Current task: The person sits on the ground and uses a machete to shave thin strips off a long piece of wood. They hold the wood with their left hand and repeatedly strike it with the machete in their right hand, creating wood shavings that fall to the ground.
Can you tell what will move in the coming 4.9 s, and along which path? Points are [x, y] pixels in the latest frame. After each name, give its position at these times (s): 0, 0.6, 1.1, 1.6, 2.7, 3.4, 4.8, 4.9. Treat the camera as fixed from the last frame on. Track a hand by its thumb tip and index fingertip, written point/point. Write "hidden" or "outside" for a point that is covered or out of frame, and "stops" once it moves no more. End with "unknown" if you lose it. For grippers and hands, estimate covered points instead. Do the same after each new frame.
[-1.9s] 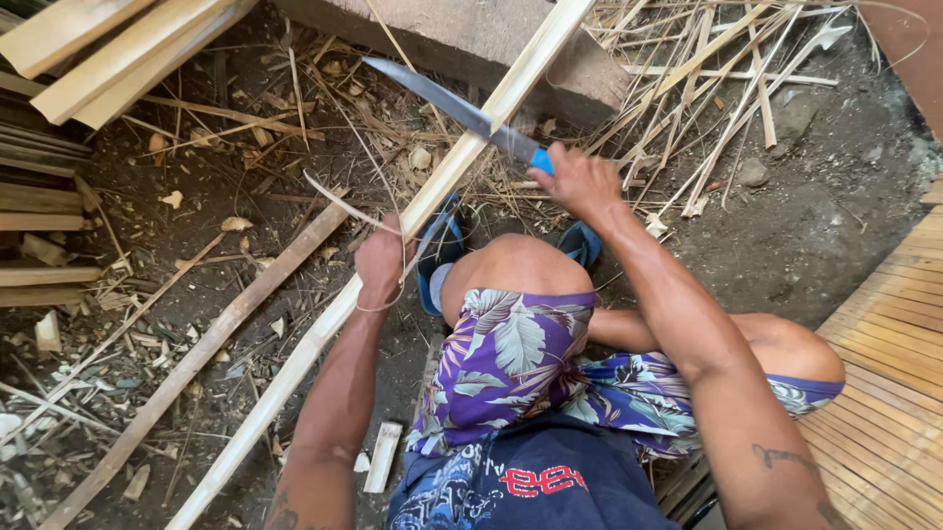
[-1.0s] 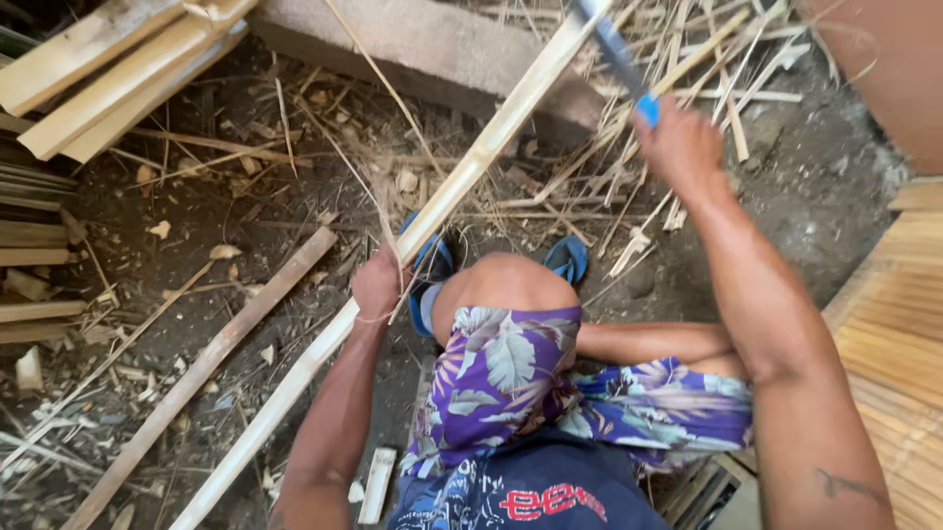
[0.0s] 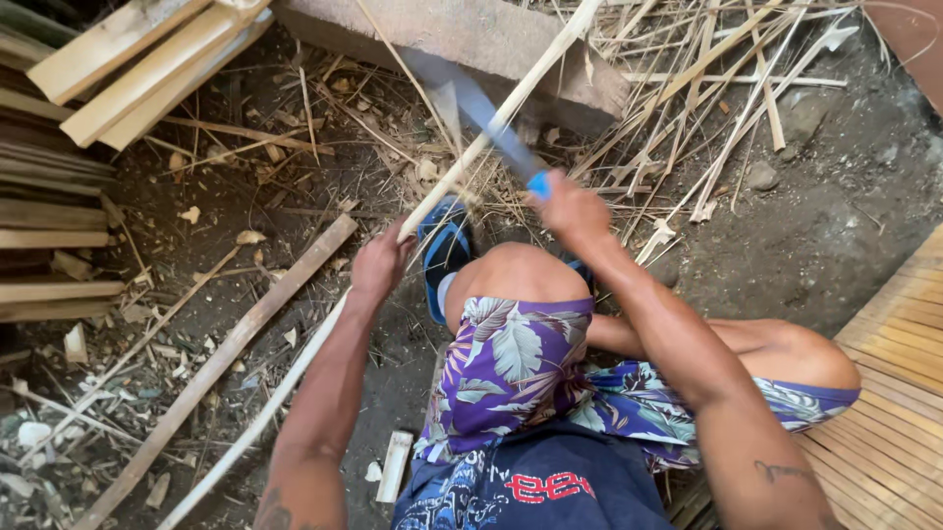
machete with blue handle: [489, 125] [421, 217] [415, 222] [456, 129] [496, 122] [653, 46] [601, 100] [599, 101]
long pale shaved bamboo strip: [386, 255] [406, 256] [401, 250] [377, 268] [393, 256] [368, 283] [331, 289] [331, 289]
left hand: [409, 242]/[400, 227] [424, 245]/[424, 236] [413, 251]/[415, 257] [375, 279]/[371, 257] [417, 241]/[412, 217] [394, 271]/[396, 270] [445, 228]/[435, 202] [463, 235]/[421, 192]
right hand: [529, 200]/[551, 186] [510, 233]/[526, 206] [500, 230]/[514, 216] [517, 195]/[552, 179] [554, 166]/[589, 146] [644, 65]/[632, 79] [591, 165]/[586, 186] [589, 170]/[584, 190]

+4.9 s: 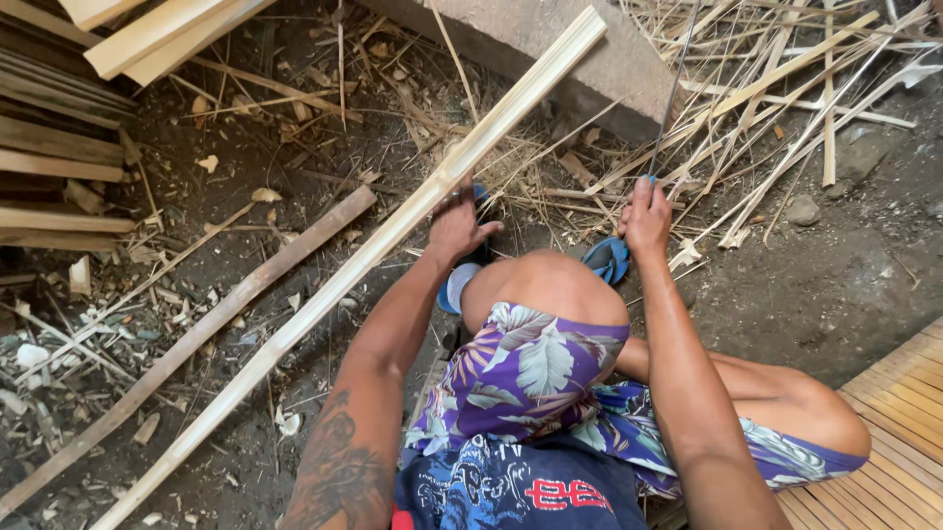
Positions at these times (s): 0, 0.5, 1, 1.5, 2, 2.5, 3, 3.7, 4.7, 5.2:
machete with blue handle: [669, 106] [677, 116] [858, 173] [677, 146] [685, 113] [672, 111] [611, 44] [453, 165] [477, 134] [517, 70]
long pale shaved bamboo strip: [354, 268] [354, 268] [354, 268] [354, 268] [354, 268] [354, 268] [294, 309] [198, 441] [204, 359] [217, 274]
long brown bamboo strip: [189, 342] [189, 342] [189, 342] [189, 342] [189, 342] [189, 342] [189, 342] [189, 342] [170, 354] [203, 262]
short flat bamboo shaving: hidden [394, 261] [575, 155] hidden hidden hidden hidden hidden hidden hidden
thin long bamboo sliver: [454, 56] [454, 56] [454, 56] [454, 56] outside outside hidden hidden hidden hidden
left hand: [497, 224]/[462, 173] [487, 219]/[492, 205] outside [464, 66]/[431, 56] [485, 48]/[472, 71] outside [474, 152]/[475, 108] [381, 287]/[377, 290] [330, 241]/[319, 216] [246, 127]/[196, 74]
right hand: [643, 178]/[633, 197] [657, 190]/[636, 207] [800, 226]/[763, 222] [646, 210]/[644, 218] [643, 202]/[639, 214] [638, 174]/[636, 179] [604, 155]/[633, 136] [520, 232]/[531, 215] [508, 221]/[527, 210] [524, 185]/[540, 171]

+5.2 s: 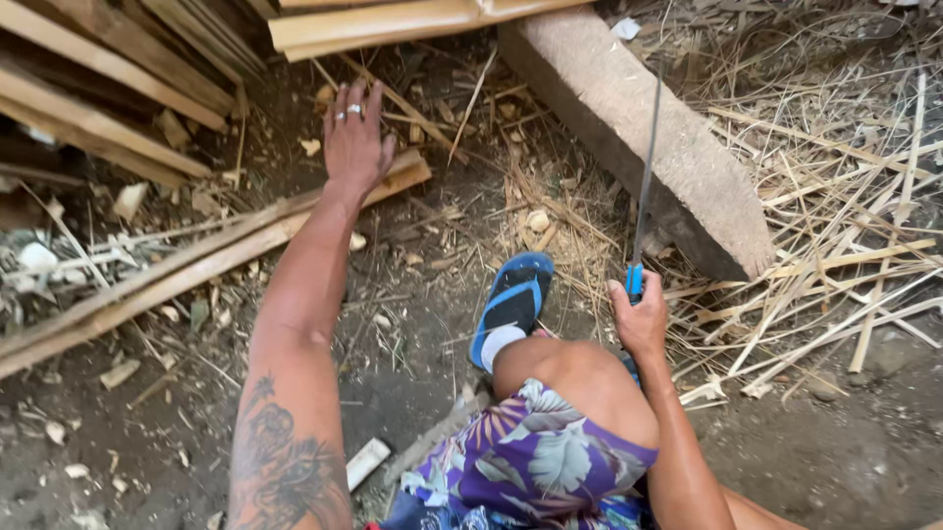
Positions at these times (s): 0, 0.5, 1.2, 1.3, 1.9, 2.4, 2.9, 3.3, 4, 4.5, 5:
machete with blue handle: [647, 184] [671, 181] [738, 246] [734, 254] [720, 255] [629, 211] [689, 187] [668, 191] [712, 182] [783, 196] [725, 208]
wide pale bamboo slat with nodes: hidden outside [762, 220] [723, 235] [737, 239] [737, 242] [733, 241] [744, 243] [720, 249] [688, 279] [627, 278]
left hand: [391, 140]/[376, 84] outside [417, 284]/[402, 223] [391, 279]/[378, 238] [543, 271]/[532, 243] [569, 279]/[555, 254] [543, 291]/[531, 268] [538, 294]/[525, 273] [505, 306]/[493, 269] [510, 303]/[486, 270] [547, 266]/[542, 250]
right hand: [613, 283]/[631, 276] [622, 274]/[636, 272] [660, 312]/[667, 310] [661, 319]/[668, 318] [680, 331]/[704, 319] [644, 298]/[671, 295] [686, 280]/[714, 286] [665, 278]/[697, 278] [720, 257]/[740, 268] [776, 251]/[796, 263] [718, 259]/[740, 282]

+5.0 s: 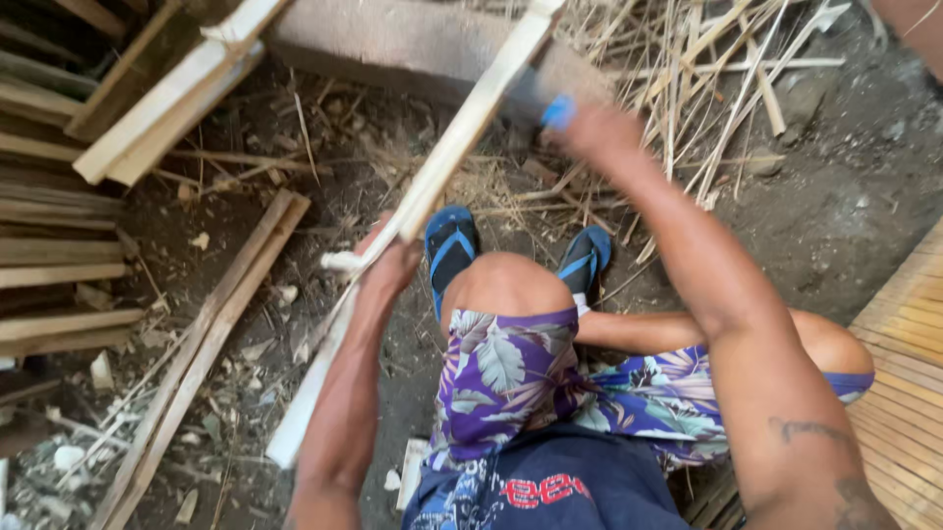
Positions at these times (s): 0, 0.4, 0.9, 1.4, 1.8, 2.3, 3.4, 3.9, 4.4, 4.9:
machete with blue handle: [523, 91] [411, 202] [480, 98] [475, 103] [528, 56] [464, 116] [485, 85] [560, 68] [574, 69] [442, 122]
wide pale bamboo slat with nodes: [410, 218] [399, 245] [390, 258] [388, 262] [377, 265] [368, 267] [365, 290] [368, 294] [375, 264] [389, 260]
left hand: [415, 239]/[403, 228] [410, 235]/[391, 233] [388, 286]/[373, 275] [400, 281]/[374, 269] [369, 317]/[336, 284] [443, 194]/[417, 187] [366, 327]/[348, 334] [382, 330]/[339, 304] [468, 184]/[422, 123] [444, 212]/[423, 187]
right hand: [547, 137]/[582, 143] [493, 217]/[520, 193] [543, 141]/[575, 136] [524, 160]/[556, 156] [571, 118]/[600, 113] [506, 176]/[540, 154] [534, 151]/[566, 140] [591, 118]/[621, 116] [590, 117]/[605, 131] [504, 185]/[534, 170]

